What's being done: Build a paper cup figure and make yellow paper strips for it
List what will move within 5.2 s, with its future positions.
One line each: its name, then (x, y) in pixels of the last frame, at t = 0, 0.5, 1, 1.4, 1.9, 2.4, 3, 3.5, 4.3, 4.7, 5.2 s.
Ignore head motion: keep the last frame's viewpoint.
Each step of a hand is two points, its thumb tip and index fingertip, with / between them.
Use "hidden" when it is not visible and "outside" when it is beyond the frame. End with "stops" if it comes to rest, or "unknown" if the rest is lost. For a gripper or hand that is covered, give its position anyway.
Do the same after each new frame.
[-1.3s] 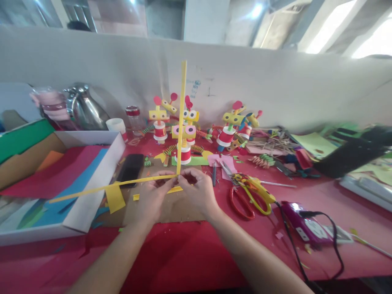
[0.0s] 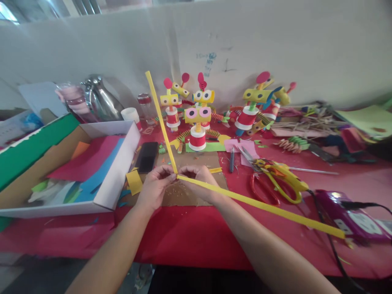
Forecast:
joined yellow paper strips: (177, 175) (178, 171) (195, 171) (196, 170) (198, 170) (202, 172) (201, 172) (202, 171) (202, 174) (202, 174) (198, 173)
left hand: (179, 175)/(173, 173) (180, 173)/(178, 171) (199, 170)/(194, 170) (200, 169)/(195, 170) (200, 171)/(196, 170) (203, 174)/(198, 171) (201, 175)/(197, 172) (200, 172)/(193, 168) (200, 177)/(197, 172) (204, 176)/(199, 172) (201, 171)/(196, 171)
right hand: (177, 178)/(176, 180) (181, 176)/(179, 179) (196, 172)/(195, 174) (197, 171)/(196, 174) (200, 170)/(199, 174) (203, 173)/(203, 178) (203, 176)/(203, 179) (202, 174)/(203, 178) (203, 177)/(204, 179) (203, 177)/(202, 179) (199, 178)/(197, 176)

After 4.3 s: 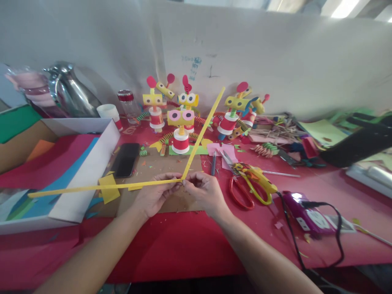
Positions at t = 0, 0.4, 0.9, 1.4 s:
right hand: (183, 182)/(184, 185) (183, 182)/(183, 184) (180, 183)/(177, 181) (179, 181)/(176, 183)

